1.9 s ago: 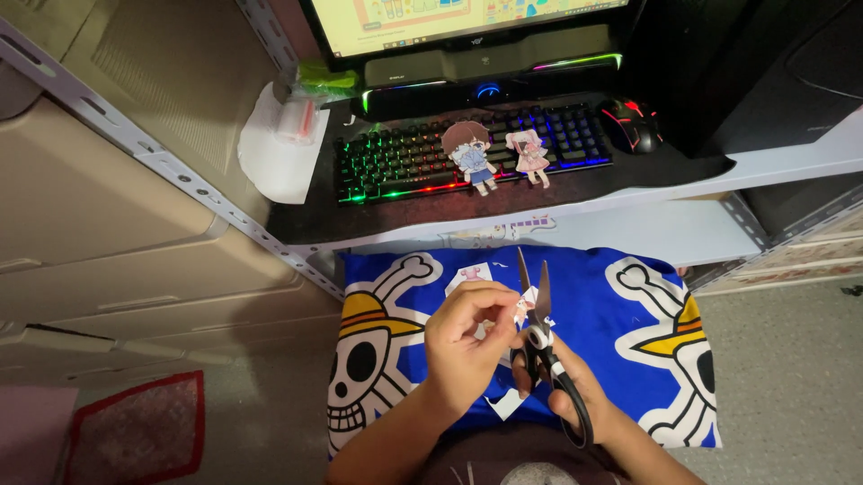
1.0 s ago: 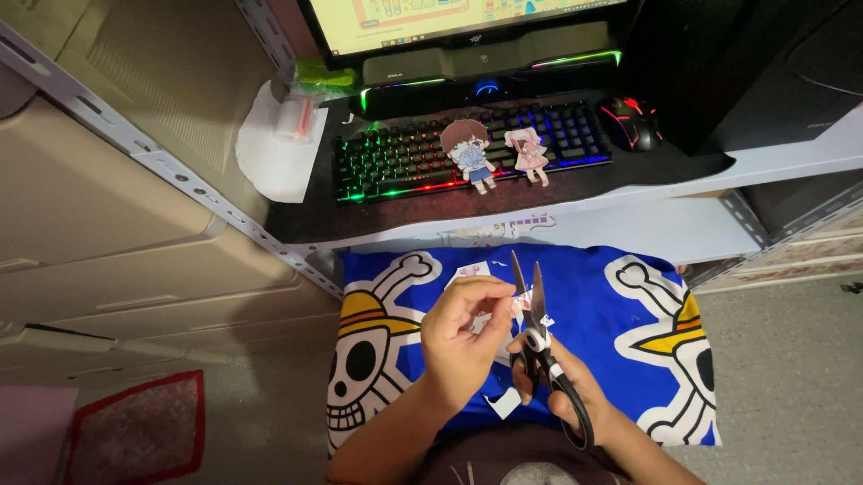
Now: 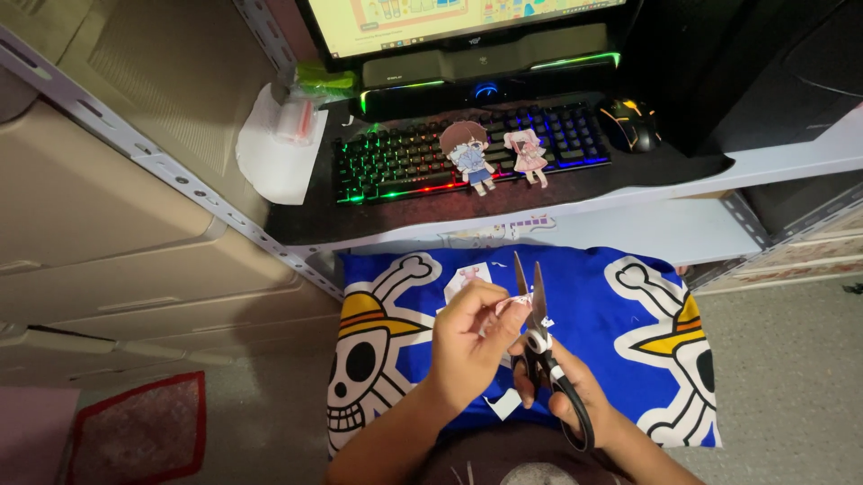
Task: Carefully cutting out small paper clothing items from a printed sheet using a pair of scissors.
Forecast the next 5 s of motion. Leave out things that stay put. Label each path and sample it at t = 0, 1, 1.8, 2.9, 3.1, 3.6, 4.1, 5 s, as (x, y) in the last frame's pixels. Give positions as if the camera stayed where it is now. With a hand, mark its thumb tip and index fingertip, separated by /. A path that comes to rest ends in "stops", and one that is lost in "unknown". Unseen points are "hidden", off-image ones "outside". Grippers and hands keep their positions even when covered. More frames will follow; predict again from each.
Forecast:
small pink paper clothing cutout: (520, 302) (524, 305) (528, 307) (531, 314) stops
right hand: (559, 403)/(509, 351) (561, 406)/(510, 354) (563, 407)/(512, 355) (575, 415)/(516, 361) (574, 413)/(515, 360) (585, 414)/(512, 356) (579, 410)/(511, 363) (572, 404)/(506, 359)

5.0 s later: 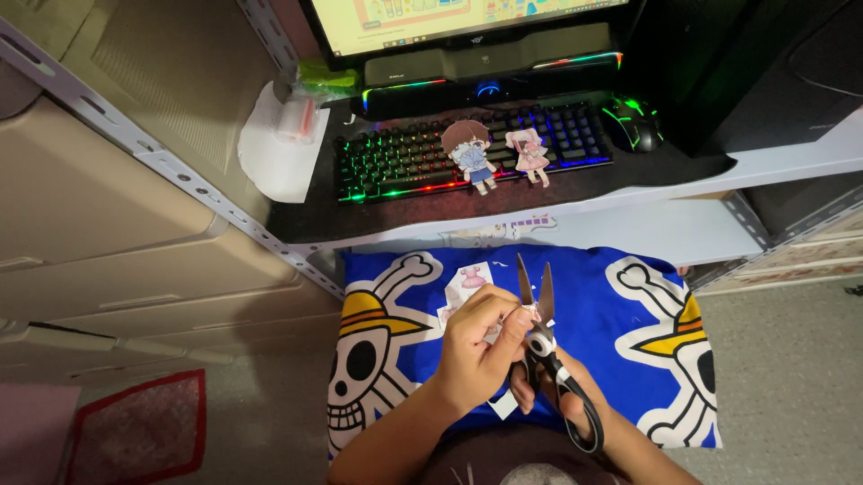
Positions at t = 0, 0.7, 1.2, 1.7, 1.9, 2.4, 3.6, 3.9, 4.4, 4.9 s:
small pink paper clothing cutout: (531, 313) (531, 313) (526, 313) (528, 308) (528, 308) (528, 308) (528, 316) (526, 315) (521, 314) (515, 322)
left hand: (522, 311)/(528, 325) (520, 313)/(529, 331) (520, 311)/(516, 316) (526, 313)/(522, 313) (525, 314)/(521, 314) (527, 317)/(522, 313) (520, 317)/(519, 314) (517, 312)/(517, 306) (511, 304)/(510, 291) (511, 309)/(512, 296)
right hand: (574, 402)/(508, 358) (571, 403)/(505, 346) (575, 398)/(509, 359) (576, 396)/(500, 347) (575, 396)/(506, 328) (564, 397)/(504, 340) (566, 401)/(508, 359) stops

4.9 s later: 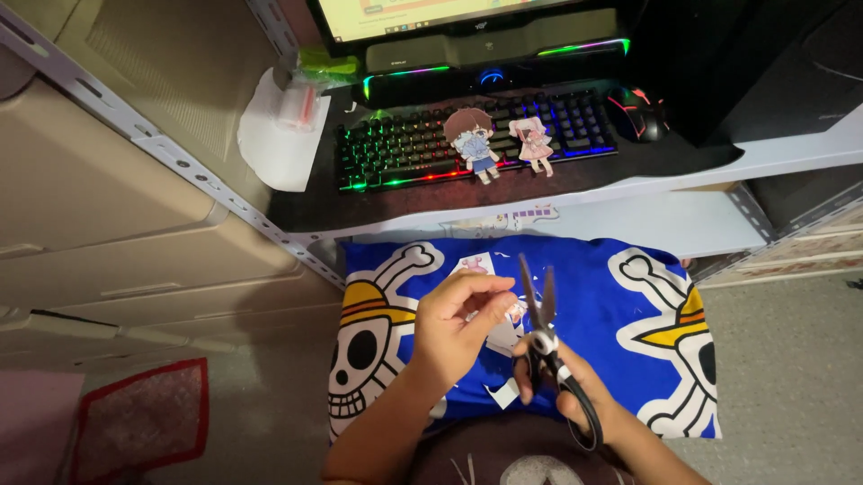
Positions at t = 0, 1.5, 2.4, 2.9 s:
black-handled scissors: (543, 342) (600, 284) (542, 333) (545, 330)
small pink paper clothing cutout: (515, 311) (535, 319) (532, 275) (539, 286)
left hand: (512, 299)/(513, 285) (533, 336)/(540, 313) (530, 282)/(519, 286) (537, 294)/(526, 298)
right hand: (566, 402)/(512, 353) (534, 321)/(562, 283) (549, 394)/(516, 338) (554, 392)/(516, 329)

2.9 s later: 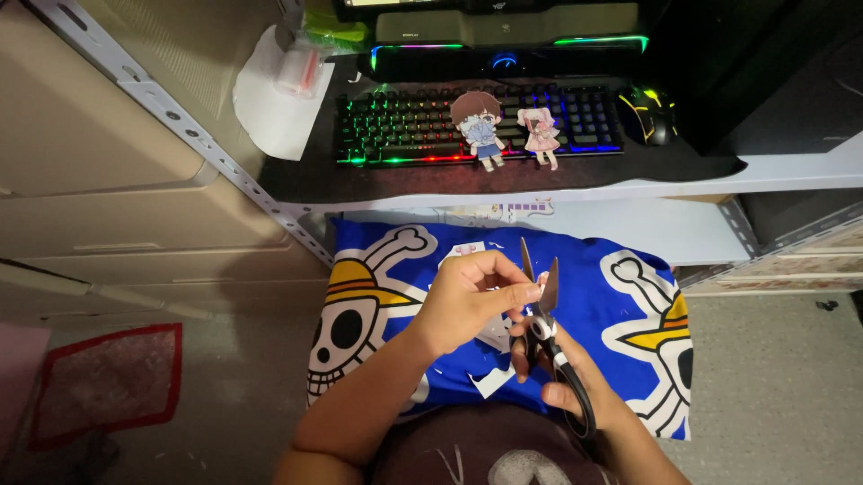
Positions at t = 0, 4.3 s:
black-handled scissors: (542, 327) (475, 321)
right hand: (546, 390)/(511, 324) (702, 347)/(670, 324)

